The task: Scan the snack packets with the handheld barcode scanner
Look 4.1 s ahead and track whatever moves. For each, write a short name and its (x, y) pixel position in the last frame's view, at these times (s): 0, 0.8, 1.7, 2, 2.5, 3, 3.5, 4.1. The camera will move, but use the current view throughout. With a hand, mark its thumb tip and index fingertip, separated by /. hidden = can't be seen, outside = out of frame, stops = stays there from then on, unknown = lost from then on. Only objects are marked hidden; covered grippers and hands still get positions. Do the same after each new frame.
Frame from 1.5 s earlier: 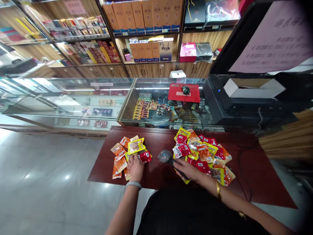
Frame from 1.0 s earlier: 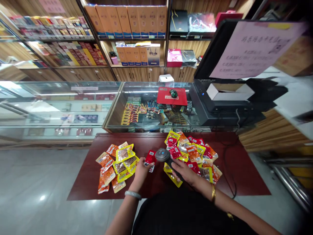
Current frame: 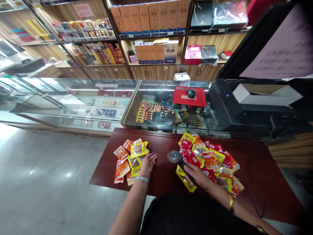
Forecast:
handheld barcode scanner: (176, 159) (181, 156) (178, 159) (161, 159) (158, 159) (164, 159) (175, 153) (173, 150)
yellow snack packet: (139, 149) (159, 149) (188, 155) stops
yellow snack packet: (145, 157) (145, 157) (145, 157) (145, 157) (146, 158) (152, 159) (162, 155) (190, 154)
left hand: (151, 150)/(154, 153) (164, 159)/(162, 159) unknown
right hand: (184, 166)/(181, 167) (189, 165)/(184, 164) (186, 166)/(184, 170) (168, 163)/(165, 163) (164, 163)/(161, 163) (170, 164)/(167, 164) (183, 162)/(179, 164) (180, 156)/(177, 159)

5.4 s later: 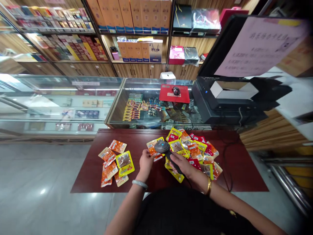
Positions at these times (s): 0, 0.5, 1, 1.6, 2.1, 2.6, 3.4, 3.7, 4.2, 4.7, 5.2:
handheld barcode scanner: (163, 148) (168, 152) (159, 155) (140, 163) (153, 151) (156, 149) (126, 147) (121, 146) (130, 149) (146, 148) (158, 150)
yellow snack packet: (125, 163) (125, 163) (125, 163) (125, 163) (141, 154) (147, 153) (167, 149) stops
orange snack packet: (155, 153) (161, 156) (153, 166) stops
orange snack packet: (118, 146) (118, 146) (118, 146) (118, 146) (118, 146) (118, 146) (118, 146) (117, 147) (123, 151) (145, 159) (149, 168)
left hand: (154, 154)/(150, 152) (159, 155)/(156, 152) (151, 160)/(148, 156) (127, 167)/(121, 167) (145, 159)/(139, 159) (149, 158)/(145, 156) (129, 152)/(127, 151) (116, 151)/(117, 144) (124, 151)/(119, 148) (146, 151)/(144, 151) (147, 153)/(144, 153)
right hand: (170, 155)/(167, 157) (175, 159)/(173, 163) (164, 160)/(165, 165) (146, 166)/(148, 170) (158, 158)/(158, 160) (163, 155)/(163, 160) (130, 149)/(133, 153) (124, 148)/(128, 152) (133, 151)/(137, 155) (151, 153)/(153, 158) (163, 156)/(163, 159)

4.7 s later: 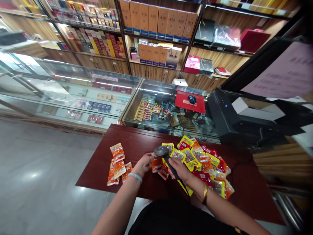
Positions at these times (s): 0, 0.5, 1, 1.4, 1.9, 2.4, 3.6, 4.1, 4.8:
handheld barcode scanner: (162, 153) (175, 157) (169, 168) (171, 163) (176, 160) (159, 167) (174, 163) (156, 165) (148, 157)
orange snack packet: (156, 163) (160, 173) (159, 170) (159, 161) (180, 155) stops
orange snack packet: (127, 172) (127, 172) (127, 172) (127, 172) (127, 172) (127, 172) (167, 151) stops
orange snack packet: (117, 151) (117, 151) (117, 151) (117, 151) (117, 151) (117, 151) (117, 151) (117, 151) (127, 149)
orange snack packet: (119, 169) (119, 169) (119, 169) (119, 169) (119, 169) (119, 169) (119, 169) (122, 168) (132, 172)
left hand: (158, 155)/(156, 154) (159, 157)/(155, 157) (159, 175)/(154, 173) (161, 167)/(157, 164) (173, 162)/(171, 158) (131, 179)/(121, 179) (168, 158)/(166, 156) (126, 167)/(124, 168) (127, 153)/(121, 153)
right hand: (169, 159)/(168, 164) (182, 164)/(177, 167) (176, 173)/(172, 175) (180, 171)/(173, 168) (183, 168)/(177, 166) (167, 174)/(164, 175) (183, 171)/(176, 169) (164, 171)/(160, 172) (154, 162)/(153, 164)

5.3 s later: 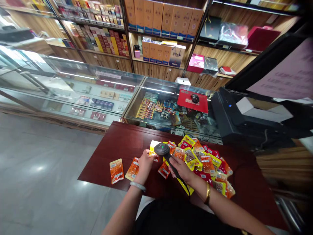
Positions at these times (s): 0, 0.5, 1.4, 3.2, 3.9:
handheld barcode scanner: (163, 151) (165, 156) (169, 156) (123, 168) (166, 157)
orange snack packet: (155, 149) (178, 155) hidden hidden hidden
orange snack packet: (133, 169) (133, 169) (148, 147) (153, 160) hidden
orange snack packet: (116, 171) (116, 171) (116, 171) hidden (156, 156)
left hand: (154, 155)/(150, 153) (156, 162)/(152, 157) (148, 147)/(146, 149) unknown
right hand: (170, 158)/(165, 158) (172, 162)/(168, 165) (177, 164)/(171, 163) (127, 172)/(129, 175) (174, 164)/(169, 165)

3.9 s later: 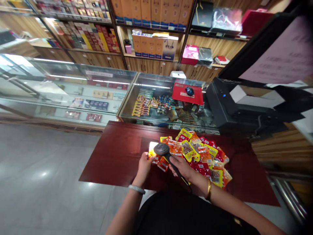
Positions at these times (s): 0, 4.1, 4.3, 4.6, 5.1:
handheld barcode scanner: (162, 151) (183, 172) (178, 174) (171, 170) (154, 178)
orange snack packet: (157, 154) (157, 154) (157, 154) (158, 152) (143, 160)
orange snack packet: (154, 151) (169, 149) stops
right hand: (170, 157)/(166, 158) (188, 184)/(182, 174) (182, 187)/(177, 179) (174, 181)/(169, 175) (158, 189)/(156, 183)

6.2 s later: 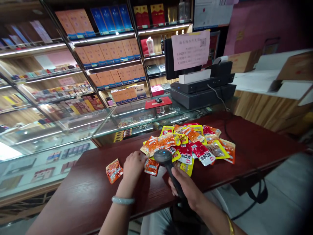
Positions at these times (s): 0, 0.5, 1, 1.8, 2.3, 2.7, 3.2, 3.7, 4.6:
handheld barcode scanner: (164, 158) (164, 159) (135, 178) (159, 157) (150, 160) (138, 169) (168, 153) (172, 150) (149, 153)
orange snack packet: hidden hidden (145, 148) (148, 145) (135, 153) (123, 159) stops
orange snack packet: (151, 146) (143, 151) (130, 158) (102, 172) stops
orange snack packet: (166, 140) (166, 140) (166, 140) (166, 140) (166, 140) (166, 140) (166, 140) (156, 147) (118, 168)
right hand: (172, 167)/(171, 176) (172, 167)/(171, 176) (145, 187)/(144, 194) (166, 164)/(167, 173) (158, 167)/(159, 176) (146, 177)/(150, 185) (175, 160)/(173, 169) (179, 158)/(178, 167) (155, 160)/(155, 168)

